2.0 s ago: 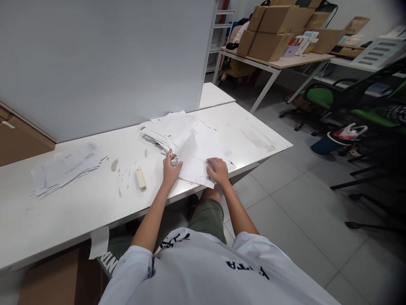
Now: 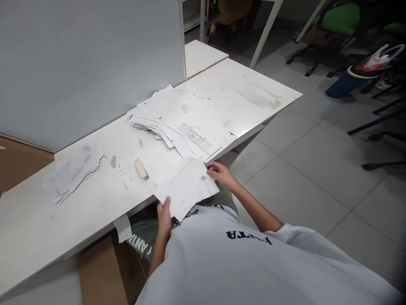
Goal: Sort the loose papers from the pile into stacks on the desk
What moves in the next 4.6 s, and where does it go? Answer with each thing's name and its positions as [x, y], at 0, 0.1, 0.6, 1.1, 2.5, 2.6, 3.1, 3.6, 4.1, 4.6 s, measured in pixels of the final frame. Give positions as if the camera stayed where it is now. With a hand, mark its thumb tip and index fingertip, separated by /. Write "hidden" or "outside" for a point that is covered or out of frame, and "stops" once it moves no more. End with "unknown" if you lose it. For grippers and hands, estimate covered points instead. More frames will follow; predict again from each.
white sheets with QR code: [187, 187] [189, 186] [185, 186] [181, 187] [190, 196] [189, 196] [183, 197] [169, 183] [170, 177] [170, 181]
left hand: [169, 195]/[170, 196] [170, 195]/[172, 196] [169, 193]/[171, 197] [163, 193]/[167, 193] [172, 200]/[172, 195] [172, 202]/[171, 196] [167, 205]/[160, 198] [149, 203]/[134, 196] [142, 160]/[141, 154] [141, 159]/[139, 155]
right hand: [206, 171]/[206, 168] [210, 172]/[210, 169] [212, 176]/[212, 181] [206, 177]/[209, 181] [208, 186]/[208, 177] [207, 183]/[207, 177] [198, 177]/[198, 177] [187, 167]/[192, 170] [185, 163]/[188, 166] [183, 164]/[186, 167]

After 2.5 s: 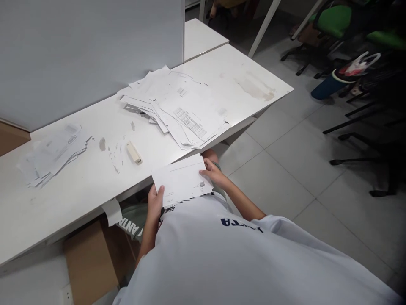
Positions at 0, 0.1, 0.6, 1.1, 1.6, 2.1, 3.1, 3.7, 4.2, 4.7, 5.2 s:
white sheets with QR code: [182, 180] [181, 181] [175, 181] [161, 168] [162, 162] [162, 165] [61, 154] [51, 151] stops
left hand: [164, 185]/[163, 181] [163, 186]/[163, 181] [159, 189]/[151, 183] [140, 188]/[124, 180] [133, 144]/[132, 139] [132, 143]/[130, 139] [62, 169]/[60, 168] [80, 169]/[74, 162] [121, 187]/[124, 181] [192, 157]/[194, 146] [186, 145]/[186, 133]
right hand: [199, 171]/[200, 163] [198, 168]/[198, 164] [191, 163]/[190, 163] [179, 153]/[185, 157] [178, 148]/[181, 153] [176, 149]/[179, 153] [183, 142]/[189, 133] [188, 147]/[190, 140] [199, 153]/[191, 147] [209, 154]/[207, 155] [213, 151]/[213, 151]

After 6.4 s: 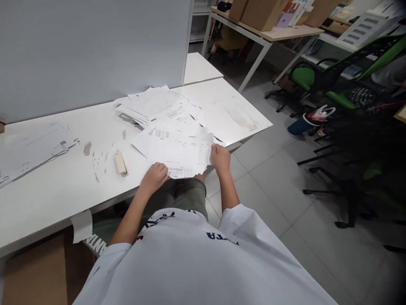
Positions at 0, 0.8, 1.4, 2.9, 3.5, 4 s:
white printed invoice sheets: [181, 152] [200, 142] [190, 158] [165, 170] [165, 184] [157, 192]
left hand: [166, 174]/[167, 174] [158, 157]/[156, 147] [149, 187]/[155, 180] [155, 193]/[150, 184] [142, 197]/[145, 189] [141, 200]/[133, 190]
right hand: [214, 146]/[211, 151] [223, 133]/[222, 132] [213, 152]/[211, 149] [186, 174]/[185, 172] [187, 177]/[188, 178] [181, 180]/[184, 180]

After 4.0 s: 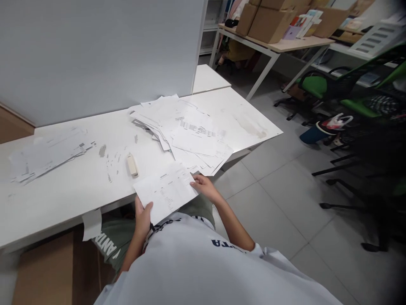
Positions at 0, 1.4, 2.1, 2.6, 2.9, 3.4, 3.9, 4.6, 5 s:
white printed invoice sheets: [166, 192] [147, 186] [156, 180] [159, 147] outside [38, 158] [54, 149] stops
white sheets with printed table: [194, 136] [194, 136] [194, 136] [194, 136] [194, 136] [194, 136] [194, 136] [198, 139] [170, 156]
left hand: [150, 200]/[143, 189] [125, 191]/[115, 181] [139, 157]/[141, 149] [95, 154]/[93, 152] [96, 168]/[87, 165] [95, 171]/[84, 168] [94, 162]/[82, 158] [93, 163]/[83, 160] [120, 173]/[123, 168]
right hand: [190, 182]/[192, 182] [170, 185]/[169, 167] [175, 180]/[170, 168] [178, 163]/[164, 155] [90, 139]/[76, 127] [71, 150]/[66, 144] [113, 140]/[119, 139] [200, 141]/[198, 145] [177, 162]/[177, 168]

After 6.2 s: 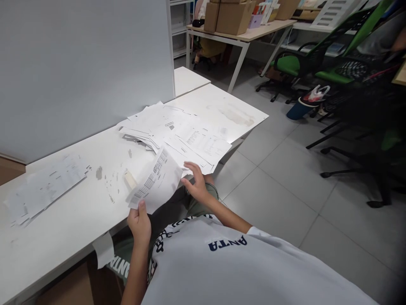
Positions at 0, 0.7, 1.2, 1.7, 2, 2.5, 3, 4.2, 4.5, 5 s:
white sheets with printed table: [156, 181] [157, 187] [155, 212] [162, 194] [165, 191] [165, 189] [166, 189] [166, 185] [173, 162] [49, 189]
left hand: [141, 200]/[141, 194] [144, 200]/[142, 199] [137, 220]/[129, 214] [140, 206]/[128, 193] [135, 197]/[123, 188] [137, 171]/[139, 164] [136, 172]/[141, 167] [132, 166]/[138, 163] [95, 187]/[102, 178] [98, 208]/[104, 202]
right hand: [182, 179]/[182, 167] [177, 173]/[176, 171] [177, 187]/[177, 186] [180, 178]/[180, 176] [182, 175]/[182, 173] [182, 174]/[182, 172] [183, 174]/[183, 173] [181, 173]/[182, 172] [192, 153]/[193, 151] [78, 169]/[76, 168]

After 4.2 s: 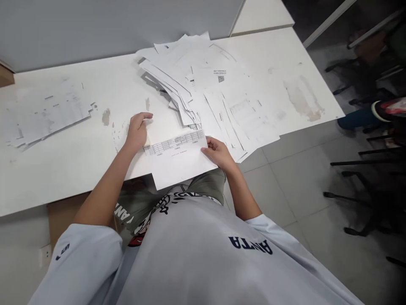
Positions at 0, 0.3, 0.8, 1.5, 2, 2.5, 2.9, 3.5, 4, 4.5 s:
white sheets with printed table: [181, 158] [209, 137] [41, 116] [48, 109] stops
white sheet with faint form print: [252, 119] [252, 119] [252, 119] [260, 120] [278, 90] [273, 87] [265, 86] [266, 87] [263, 87] [264, 94]
small white printed sheet: hidden hidden hidden hidden hidden hidden hidden hidden [226, 63] [214, 53]
pile of loose papers: [203, 89] [203, 89] [203, 89] [203, 89] [203, 89] [210, 78] [224, 60] [232, 62] stops
left hand: [143, 119]/[152, 117] [94, 133]/[104, 124] [96, 156]/[104, 151] [94, 149]/[96, 138] [92, 152]/[95, 144] [200, 127]/[186, 103] [215, 119]/[206, 95] [205, 116]/[206, 106] [205, 115]/[206, 107] [214, 83]/[209, 58]
right hand: [202, 150]/[202, 148] [238, 133]/[239, 131] [70, 99]/[68, 97] [215, 130]/[236, 121] [236, 104]/[249, 96] [255, 101]/[257, 103] [265, 105]/[259, 103] [262, 105]/[258, 107] [264, 106]/[259, 107] [256, 104]/[263, 98]

